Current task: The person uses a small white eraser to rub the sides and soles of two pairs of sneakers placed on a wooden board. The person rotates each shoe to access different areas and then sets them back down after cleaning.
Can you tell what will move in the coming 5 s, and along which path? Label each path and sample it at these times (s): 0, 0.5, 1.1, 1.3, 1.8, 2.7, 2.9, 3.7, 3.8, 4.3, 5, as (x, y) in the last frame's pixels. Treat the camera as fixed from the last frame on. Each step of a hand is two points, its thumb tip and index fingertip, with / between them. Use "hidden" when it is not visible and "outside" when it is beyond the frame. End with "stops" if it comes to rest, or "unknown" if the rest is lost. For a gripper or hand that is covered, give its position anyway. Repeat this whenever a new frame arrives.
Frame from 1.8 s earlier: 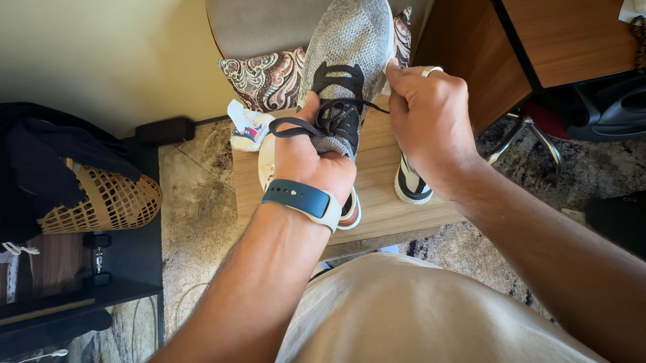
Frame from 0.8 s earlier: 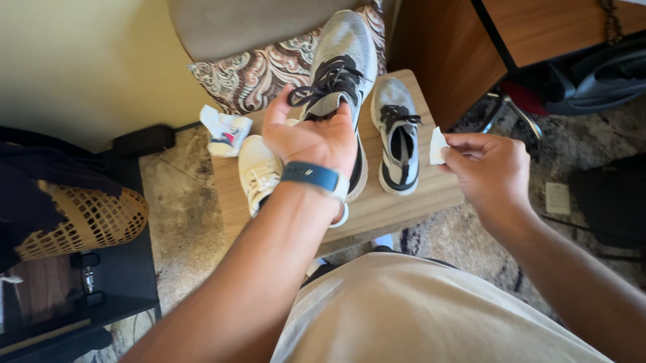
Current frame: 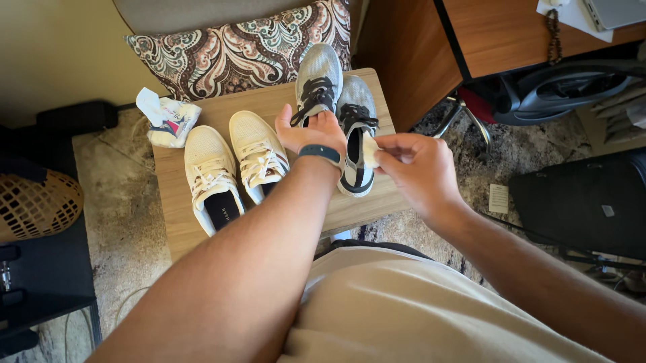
grey knit sneaker with black laces: (318, 96) (318, 111) (316, 151) (310, 204) stops
cream sneaker with navy and brown heel: (258, 153) (258, 153) (258, 153) (258, 153) (265, 162) (234, 171) (227, 172) (226, 139) (231, 135) (247, 114) (240, 90)
small white eraser wipe: (369, 150) (366, 149) (371, 151) (372, 156) (352, 159) (330, 33) (319, 25) (311, 37) (309, 43) (298, 69) (293, 61)
left hand: (285, 107)/(303, 96) (327, 172)/(319, 150) (343, 193)/(332, 189) (316, 197)/(295, 198) (306, 170)/(292, 182) (260, 147)/(269, 154) (259, 148)/(269, 145) (251, 116)/(260, 127) (251, 109)/(258, 125) (251, 81)/(262, 96) (236, 59)/(245, 74)
right hand: (378, 156)/(374, 146) (374, 152)/(369, 144) (378, 154)/(377, 144) (378, 157)/(375, 150) (360, 160)/(355, 153) (340, 32)/(334, 17) (334, 22)/(319, 14) (342, 52)/(318, 35) (340, 59)/(317, 40) (320, 85)/(303, 64) (327, 119)/(311, 114)

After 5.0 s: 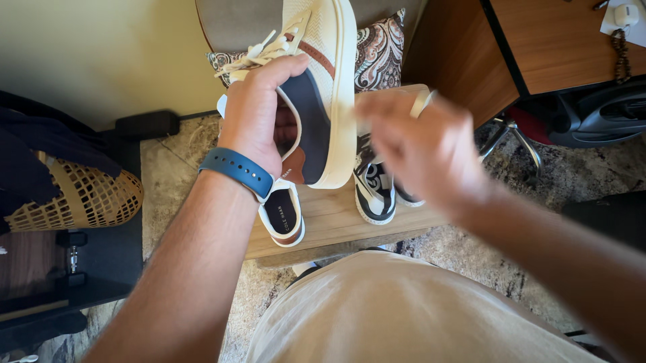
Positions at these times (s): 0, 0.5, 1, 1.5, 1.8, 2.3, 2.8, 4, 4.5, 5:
cream sneaker with navy and brown heel: (313, 83) (318, 79) (305, 72) (329, 77) (311, 72) (311, 86) (296, 84) (297, 81) (305, 63) (342, 78)
small white eraser wipe: (349, 63) (346, 59) (334, 124) (352, 39) (339, 94) (350, 103) (344, 145) (349, 119) (427, 33) (411, 38)
left hand: (300, 60)/(304, 74) (305, 49)/(309, 64) (289, 43)/(292, 56) (310, 44)/(312, 62) (291, 36)/(297, 49) (273, 46)/(281, 53) (244, 53)/(253, 53) (240, 58)/(249, 54) (297, 50)/(297, 40) (349, 107)/(349, 77)
right hand: (375, 116)/(362, 110) (369, 74)/(350, 55) (367, 151)/(345, 126) (382, 54)/(355, 39) (367, 112)/(347, 95) (381, 131)/(356, 106) (372, 171)/(347, 140) (360, 134)/(348, 119) (450, 60)/(451, 38) outside

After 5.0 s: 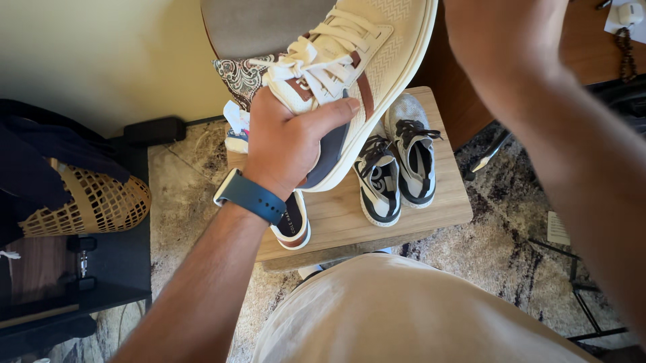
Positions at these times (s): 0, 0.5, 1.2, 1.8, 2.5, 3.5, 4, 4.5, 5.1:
cream sneaker with navy and brown heel: (343, 81) (341, 81) (331, 89) (318, 69) (339, 69) (347, 87) (326, 88) (309, 93) (303, 93)
small white eraser wipe: (411, 40) (392, 47) (368, 138) (422, 86) (440, 74) (401, 111) (436, 95) (433, 100) (386, 58)
left hand: (350, 108)/(350, 79) (344, 84)/(337, 50) (326, 79)/(332, 69) (248, 58)/(304, 42) (312, 78)/(328, 65) (324, 115)/(328, 94) (327, 121)/(330, 101) (352, 151)/(352, 133) (364, 150)/(363, 144)
right hand: outside (410, 57)/(400, 51) (383, 151)/(372, 131) (428, 103)/(424, 80) (438, 80)/(439, 75) (414, 107)/(408, 108) (443, 85)/(436, 78) (441, 96)/(440, 89) (397, 61)/(381, 43)

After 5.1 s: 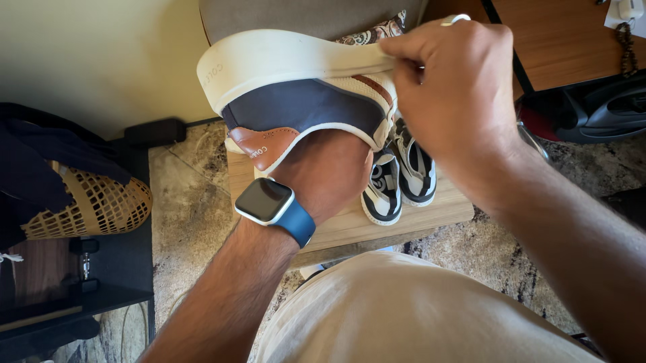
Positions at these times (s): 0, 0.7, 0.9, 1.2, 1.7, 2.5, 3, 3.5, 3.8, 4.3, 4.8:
cream sneaker with navy and brown heel: (303, 91) (308, 86) (300, 87) (282, 109) (298, 126) (283, 128) (264, 108) (323, 125) (327, 123) (293, 121) (316, 142)
small white eraser wipe: (387, 55) (417, 51) (392, 50) (395, 68) (398, 91) (312, 100) (255, 115) (411, 85) (419, 79) (418, 84) (343, 32)
left hand: (364, 148)/(362, 143) (365, 148)/(363, 143) (358, 149)/(357, 143) (346, 162)/(346, 151) (350, 175)/(351, 161) (340, 180)/(339, 175) (359, 164)/(358, 155) (319, 140)/(312, 127) (229, 112)/(277, 105) (319, 140)/(300, 121) (340, 194)/(325, 160)
right hand: (397, 59)/(381, 40) (430, 46)/(420, 34) (404, 46)/(391, 28) (340, 79)/(330, 64) (403, 76)/(394, 70) (322, 98)/(309, 84) (293, 117)/(269, 111) (422, 77)/(424, 62) (435, 74)/(439, 64) (431, 77)/(432, 66) (344, 24)/(334, 19)

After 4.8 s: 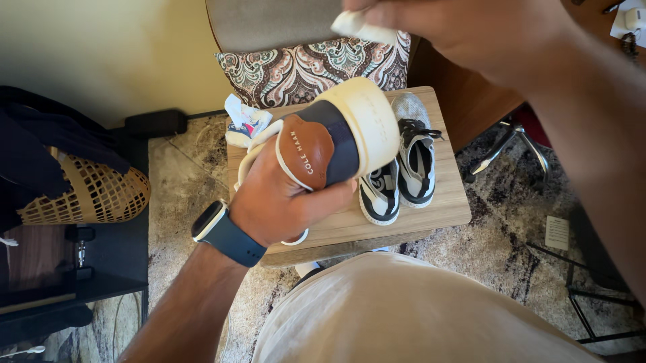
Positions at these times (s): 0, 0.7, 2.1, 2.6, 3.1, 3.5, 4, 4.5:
cream sneaker with navy and brown heel: (328, 136) (319, 142) (322, 108) (331, 83) (341, 135) (329, 116) (340, 85) (332, 92)
small white eraser wipe: (361, 27) (312, 97) (370, 100) (361, 100) (305, 108) (311, 119) (352, 106) (343, 155)
left hand: (349, 189)/(336, 154) (332, 201)/(324, 150) (348, 165)/(345, 121) (349, 140)/(343, 93) (359, 179)/(350, 161) (360, 172)/(350, 150) (368, 145)/(352, 122) (372, 139)/(332, 117)
right hand: (363, 19)/(353, 14) (328, 91)/(309, 89) (390, 131)/(379, 121) (408, 117)/(396, 101) (327, 86)/(298, 77) (369, 120)/(346, 115) (370, 126)/(372, 118) (393, 163)/(387, 167)

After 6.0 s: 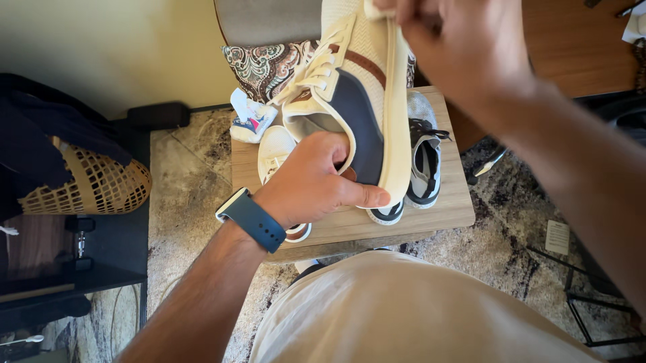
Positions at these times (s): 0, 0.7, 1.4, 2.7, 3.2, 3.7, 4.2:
cream sneaker with navy and brown heel: (353, 101) (324, 106) (314, 140) (319, 142) (319, 142) hidden hidden
cream sneaker with navy and brown heel: (276, 161) (276, 161) (276, 161) (276, 158) (269, 147) (314, 142) (334, 109)
small white eraser wipe: (378, 9) (368, 186) (406, 137) (435, 94) (417, 101) (383, 31) (373, 11)
left hand: (384, 200)/(370, 184) (354, 177)/(333, 171) (334, 193)/(324, 185) (285, 173)/(280, 165) (257, 163)/(262, 156) (303, 133)/(312, 137) (314, 79)/(325, 83)
right hand: (411, 10)/(411, 16) (392, 189)/(397, 196) (422, 140)/(438, 140) (439, 92)/(435, 94) (420, 104)/(418, 95) (400, 40)/(385, 29) (393, 40)/(370, 21)

